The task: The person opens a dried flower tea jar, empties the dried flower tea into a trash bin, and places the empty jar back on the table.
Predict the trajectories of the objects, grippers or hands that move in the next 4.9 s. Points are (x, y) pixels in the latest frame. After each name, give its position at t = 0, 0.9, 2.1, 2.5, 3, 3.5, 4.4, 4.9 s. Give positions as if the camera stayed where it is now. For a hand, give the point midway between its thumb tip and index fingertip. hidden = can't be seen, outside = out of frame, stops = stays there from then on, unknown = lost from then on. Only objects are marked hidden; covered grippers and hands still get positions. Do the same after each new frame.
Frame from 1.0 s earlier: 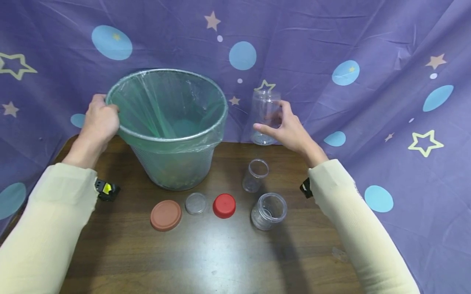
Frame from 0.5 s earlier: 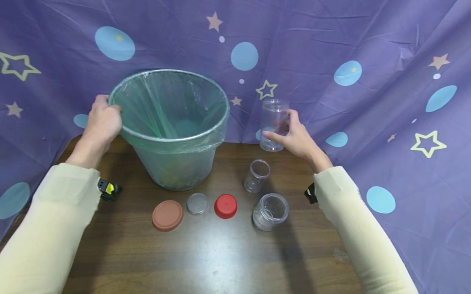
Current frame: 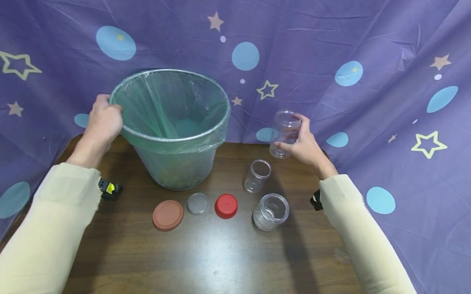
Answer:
tall clear plastic jar: (285, 135) (296, 146) (293, 168) (290, 171) (288, 174) (289, 176) (288, 179) (289, 180)
right hand: (279, 129) (291, 142) (289, 163) (287, 168) (285, 170) (287, 173) (284, 179) (285, 182)

